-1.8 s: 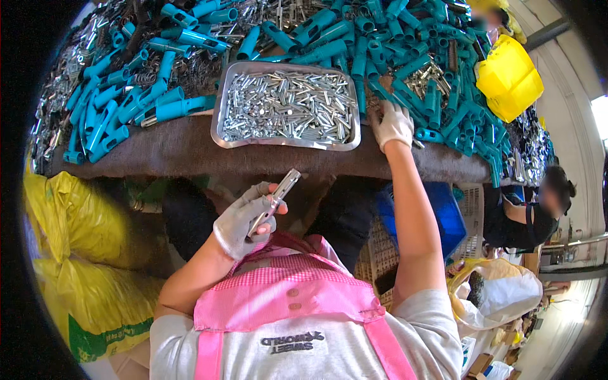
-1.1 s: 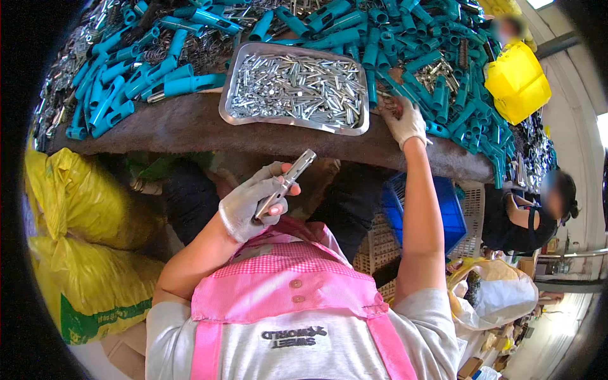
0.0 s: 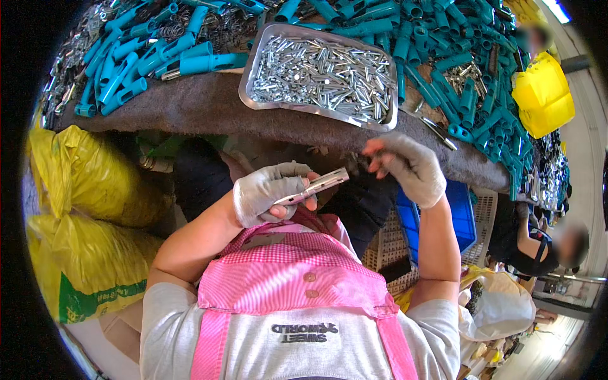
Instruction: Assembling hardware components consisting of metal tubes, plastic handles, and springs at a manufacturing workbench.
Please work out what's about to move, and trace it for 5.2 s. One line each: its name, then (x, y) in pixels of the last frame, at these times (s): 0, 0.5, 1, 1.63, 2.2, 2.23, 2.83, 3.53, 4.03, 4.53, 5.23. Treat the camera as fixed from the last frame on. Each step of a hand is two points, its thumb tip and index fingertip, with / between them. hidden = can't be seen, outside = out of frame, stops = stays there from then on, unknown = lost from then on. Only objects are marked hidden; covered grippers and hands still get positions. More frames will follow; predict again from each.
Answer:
slotted steel tube: (312, 188) (315, 181) (312, 168) (286, 210) (283, 211) (283, 210) (323, 209) (308, 165) (309, 159) (317, 166) (262, 154)
teal plastic handle: (400, 82) (401, 82) (435, 110) (339, 195) (329, 200) (328, 200) (309, 216) (302, 171) (305, 167) (309, 168) (266, 151)
dark coil spring: (359, 161) (353, 162) (348, 143) hidden hidden hidden hidden hidden hidden hidden hidden
small steel pin: hidden hidden hidden hidden hidden hidden hidden (379, 106) (308, 165) hidden hidden
left hand: (305, 181)/(315, 178) (306, 178)/(315, 174) (302, 164)/(315, 163) (296, 196)/(308, 203) (296, 187)/(306, 199) (296, 185)/(305, 198) (303, 199)/(310, 209) (286, 169)/(300, 176) (289, 168)/(302, 174) (295, 182)/(301, 167) (248, 171)/(252, 146)
right hand: (384, 159)/(370, 149) (404, 81)/(414, 77) (431, 109)/(436, 102) (361, 170)/(359, 171) (347, 174)/(334, 181) (349, 171)/(333, 175) (322, 178)/(309, 184) (379, 112)/(381, 99) (320, 169)/(319, 164) (313, 181)/(325, 161) (263, 162)/(266, 143)

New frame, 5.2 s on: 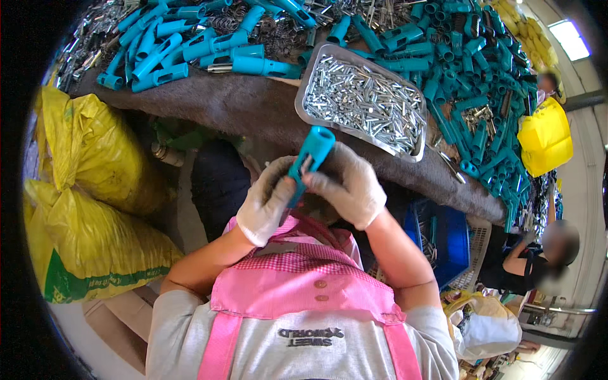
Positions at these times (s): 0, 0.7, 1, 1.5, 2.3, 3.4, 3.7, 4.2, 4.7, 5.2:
slotted steel tube: (306, 166) (279, 210) (287, 204) (314, 143) (273, 204) (283, 204) (288, 206) (293, 218) (293, 198) (231, 200)
teal plastic handle: (308, 164) (291, 149) (295, 142) (317, 139) (280, 141) (313, 135) (323, 140) (332, 160) (299, 139) (228, 139)
small steel pin: hidden (345, 92) (334, 127) hidden hidden hidden hidden hidden hidden hidden
small steel pin: hidden hidden hidden hidden (343, 92) (331, 137) hidden hidden hidden hidden
left hand: (294, 181)/(293, 157) (282, 143)/(299, 152) (286, 138)/(301, 143) (314, 157)/(316, 142) (268, 134)/(295, 135) (304, 130)/(338, 135) (316, 133)/(345, 142) (322, 146)/(356, 158) (285, 141)/(312, 135) (215, 137)/(242, 137)
right hand: (311, 175)/(312, 157) (348, 96)/(348, 88) (341, 127)/(342, 118) (323, 156)/(331, 153) (343, 98)/(347, 92) (333, 143)/(338, 136) (336, 154)/(340, 145) (351, 167)/(334, 153) (284, 216)/(284, 210) outside

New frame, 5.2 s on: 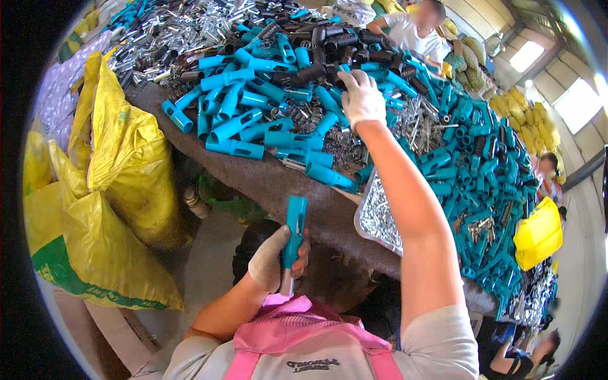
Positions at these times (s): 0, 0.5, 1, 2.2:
slotted steel tube: (287, 281) (317, 275) (343, 268) hidden
teal plastic handle: (295, 231) (313, 226) (349, 267) (365, 294)
black plastic sleeve: (339, 75) (377, 165) (389, 260) (380, 291)
left hand: (285, 227)/(305, 232) (310, 242)/(306, 228) (342, 281)/(340, 262) (366, 307)/(383, 276)
right hand: (346, 92)/(343, 74) (389, 166)/(377, 158) (407, 260)/(388, 254) (383, 295)/(384, 283)

